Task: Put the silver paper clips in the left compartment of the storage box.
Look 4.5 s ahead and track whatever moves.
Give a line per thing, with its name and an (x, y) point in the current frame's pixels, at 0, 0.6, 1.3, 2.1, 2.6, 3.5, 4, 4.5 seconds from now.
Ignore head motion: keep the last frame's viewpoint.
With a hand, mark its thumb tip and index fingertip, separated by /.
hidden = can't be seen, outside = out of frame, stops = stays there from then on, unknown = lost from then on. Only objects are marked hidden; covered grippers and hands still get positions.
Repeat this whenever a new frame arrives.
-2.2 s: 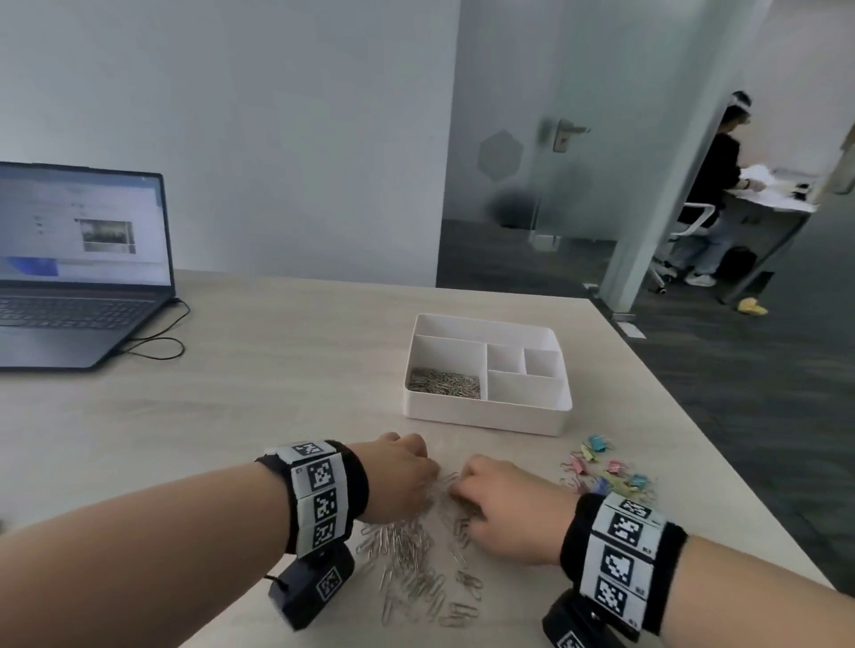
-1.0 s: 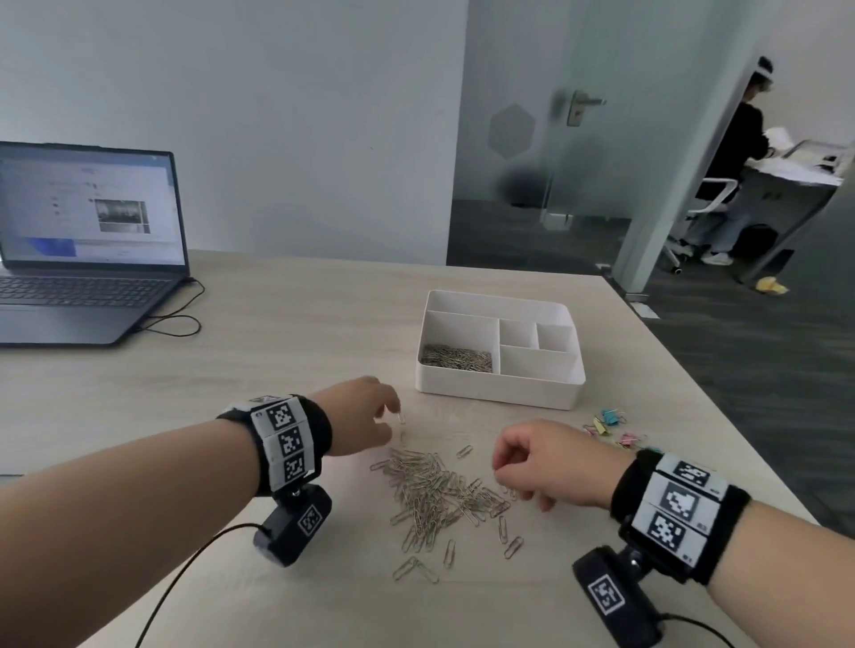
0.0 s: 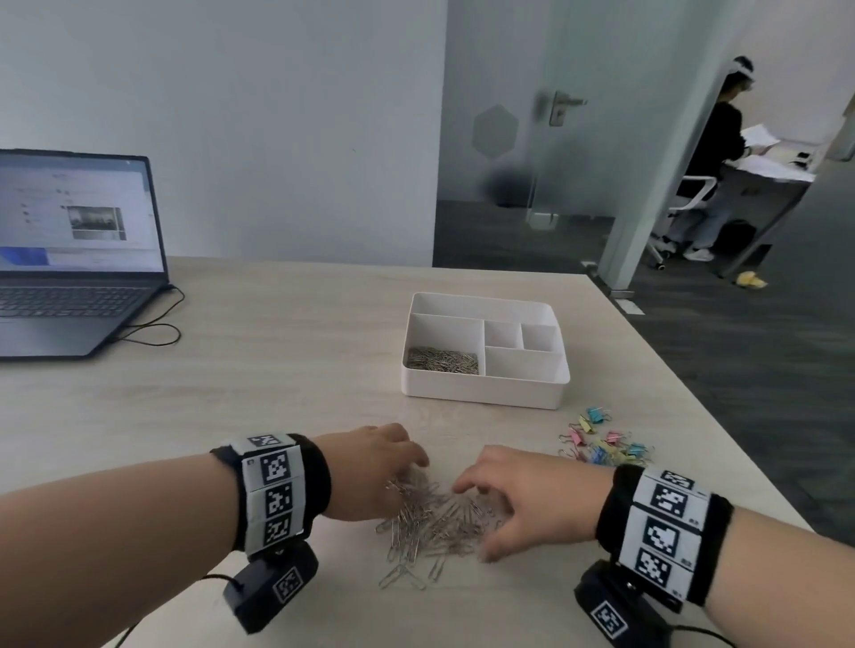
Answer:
pile of silver paper clips: (433, 521) (424, 518) (429, 501) (446, 473) (451, 468) (447, 474) stops
left hand: (409, 499)/(429, 460) (364, 471)/(380, 431) (415, 539)/(429, 470) (430, 459)/(434, 453) (445, 373)/(450, 367) (392, 357)/(396, 363) (301, 475)/(296, 462) (405, 470)/(395, 447)
right hand: (476, 547)/(446, 482) (476, 539)/(465, 480) (429, 538)/(425, 469) (475, 453)/(468, 446) (481, 452)/(472, 445) (451, 349)/(448, 344) (479, 440)/(483, 416) (481, 494)/(469, 464)

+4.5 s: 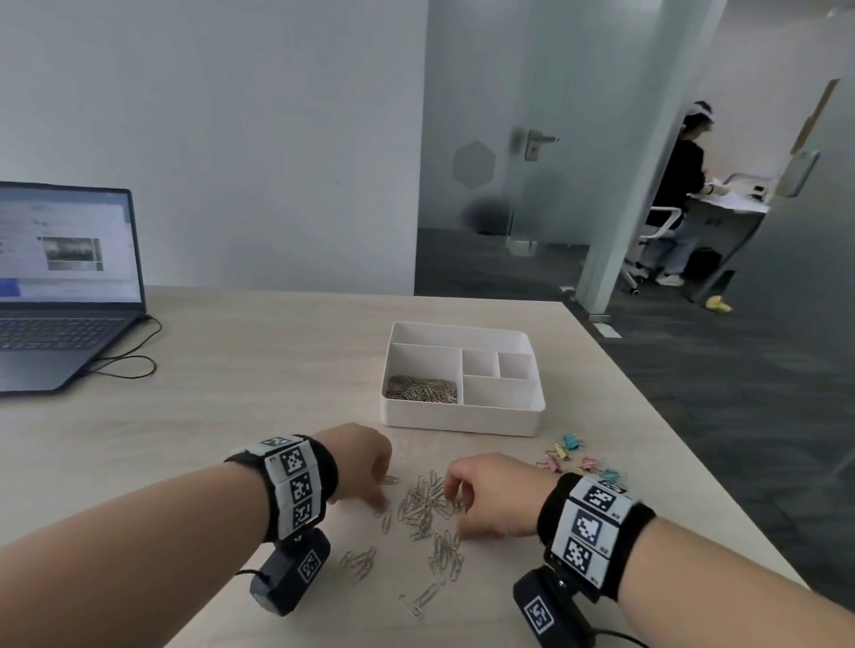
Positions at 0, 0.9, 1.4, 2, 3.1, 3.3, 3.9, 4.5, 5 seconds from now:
pile of silver paper clips: (425, 508) (421, 525) (417, 522) (425, 526) (422, 510) (420, 503) (429, 494) (439, 512) (439, 512)
left hand: (383, 503)/(373, 479) (358, 577)/(344, 546) (388, 520)/(384, 478) (428, 610)/(399, 502) (414, 531)/(412, 498) (416, 518)/(414, 493) (412, 498)/(415, 492) (423, 376)/(421, 374) (409, 376)/(418, 375)
right hand: (459, 525)/(447, 495) (450, 571)/(449, 520) (470, 506)/(460, 482) (436, 508)/(413, 479) (417, 543)/(419, 502) (419, 519)/(421, 498) (443, 497)/(437, 489) (466, 453)/(463, 444) (439, 371)/(436, 368)

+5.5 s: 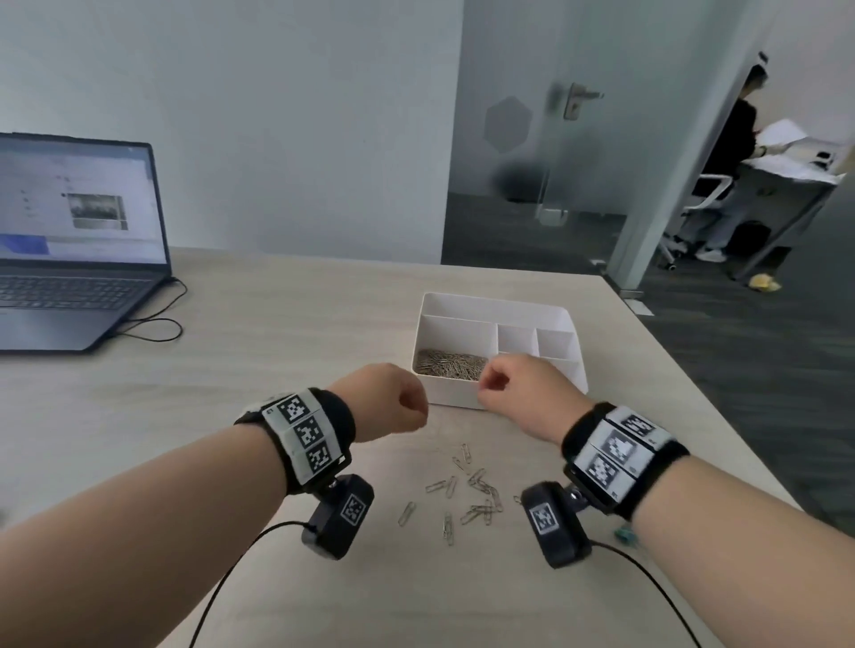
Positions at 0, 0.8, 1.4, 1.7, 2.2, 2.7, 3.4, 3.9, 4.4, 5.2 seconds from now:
left hand: (421, 412)/(425, 417) (461, 528)/(424, 499) (437, 481)/(433, 458) (445, 473)/(473, 437) (456, 461)/(460, 454) (454, 449)/(451, 451) (441, 367)/(439, 372) (434, 479)/(430, 474) (463, 501)/(443, 489) (484, 491)/(451, 477)
right hand: (480, 390)/(480, 392) (493, 491)/(508, 495) (491, 465)/(490, 458) (497, 473)/(485, 469) (488, 478)/(481, 476) (489, 472)/(482, 470) (472, 374)/(477, 375) (484, 497)/(492, 488) (479, 496)/(476, 467) (481, 492)/(479, 483)

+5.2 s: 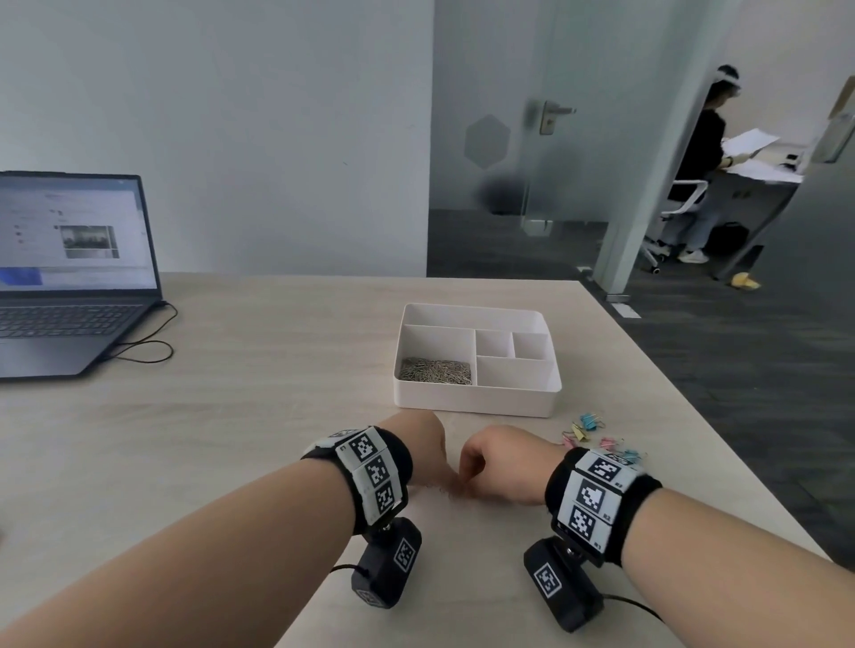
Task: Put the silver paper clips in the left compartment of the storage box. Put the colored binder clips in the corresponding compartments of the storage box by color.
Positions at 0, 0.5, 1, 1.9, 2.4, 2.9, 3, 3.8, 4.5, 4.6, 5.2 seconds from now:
pile of silver paper clips: (456, 490) (464, 488) (455, 457) (441, 408) hidden hidden hidden hidden hidden hidden hidden
pink binder clips: (588, 442) (588, 442) (588, 442) (588, 442) (588, 442) (588, 442) (588, 442) (588, 442) (595, 451) (595, 450) (608, 431)
left hand: (464, 487)/(434, 476) (440, 482)/(439, 478) (439, 475)/(436, 470) (423, 422)/(431, 417) (428, 353)/(429, 350) (438, 475)/(429, 464) (439, 472)/(432, 467) (477, 357)/(474, 362) (590, 473)/(593, 455) (579, 466)/(591, 457) (581, 432)/(581, 433)
right hand: (462, 488)/(460, 481) (480, 487)/(475, 485) (473, 490)/(473, 482) (452, 411)/(450, 415) (462, 441)/(457, 446) (479, 372)/(469, 372) (490, 374)/(480, 376) (669, 431)/(655, 421) (613, 440)/(603, 437) (614, 439)/(604, 440) (633, 430)/(609, 429)

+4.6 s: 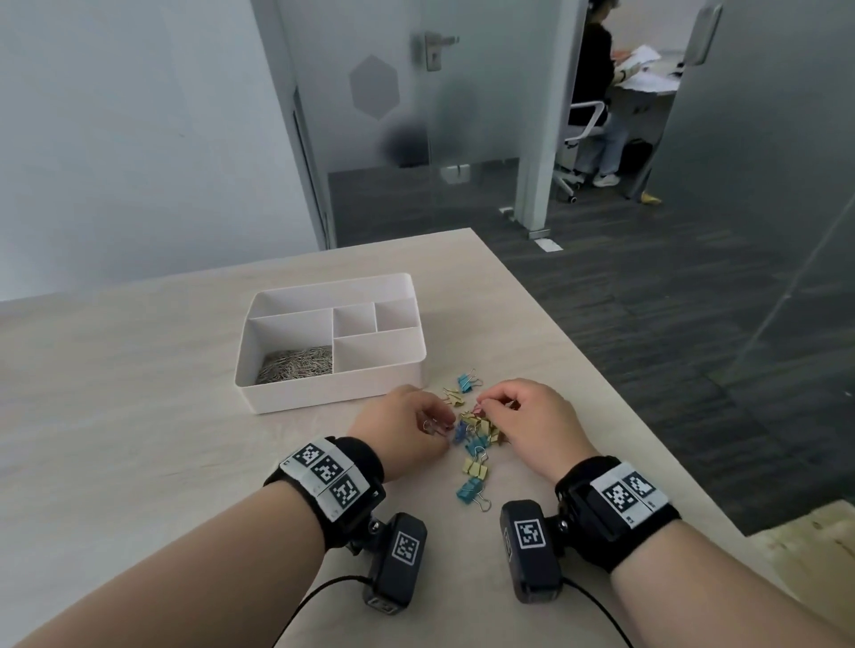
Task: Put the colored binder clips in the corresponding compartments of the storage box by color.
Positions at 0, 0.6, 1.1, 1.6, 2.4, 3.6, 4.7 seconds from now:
pink binder clips: (457, 418) (463, 396) (456, 429) hidden hidden hidden hidden
teal binder clips: (465, 383) (465, 383) (465, 383) (465, 383) (465, 383) (487, 402) (497, 395)
teal binder clips: (470, 490) (470, 490) (470, 490) (470, 490) (470, 490) (470, 490) (467, 422)
blue binder clip: (460, 433) (460, 433) (460, 433) (460, 433) (460, 433) (420, 428) hidden
left hand: (449, 436)/(459, 424) (447, 400)/(445, 402) (469, 401)/(471, 395) (426, 372)/(424, 363) (398, 354)/(406, 360) (427, 404)/(422, 409) (462, 413)/(457, 418)
right hand: (483, 399)/(472, 403) (495, 388)/(469, 393) (490, 390)/(465, 399) (502, 389)/(487, 393) (499, 391)/(484, 394) (496, 391)/(484, 382) (506, 385)/(493, 381)

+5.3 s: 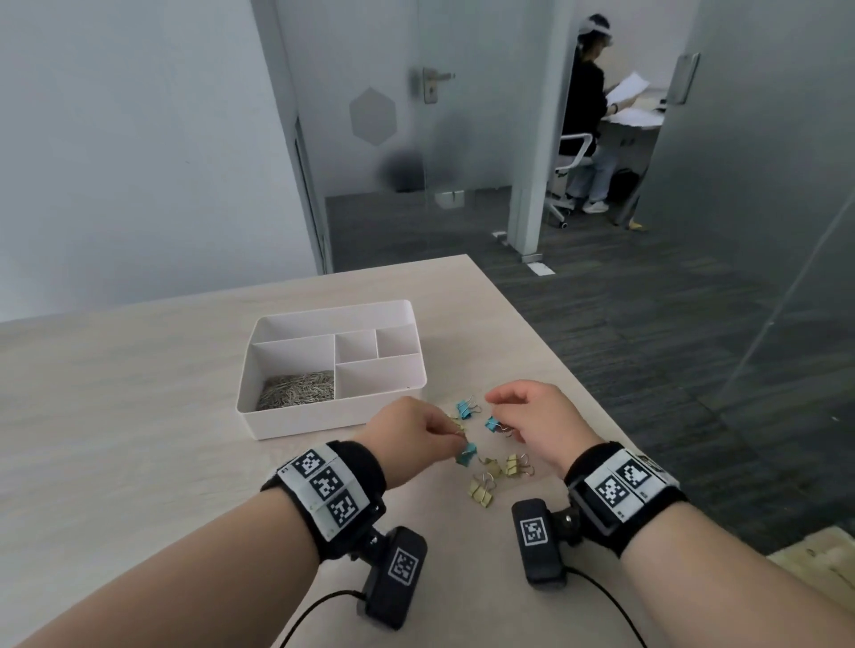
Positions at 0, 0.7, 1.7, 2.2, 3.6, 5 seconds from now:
teal binder clips: (493, 424) (459, 383) (357, 339) hidden hidden hidden
teal binder clips: (466, 454) (371, 359) (359, 359) stops
yellow binder clips: (492, 478) (492, 478) (492, 478) (492, 478) (505, 437) hidden
left hand: (464, 439)/(462, 447) (360, 348)/(366, 353) (318, 349)/(327, 348) (390, 398)/(395, 400) (433, 392)/(443, 399) (353, 311)/(361, 309)
right hand: (495, 406)/(483, 394) (469, 371)/(456, 367) (354, 319)/(350, 326) (465, 382)/(467, 394) (494, 451)/(495, 453) (376, 307)/(371, 309)

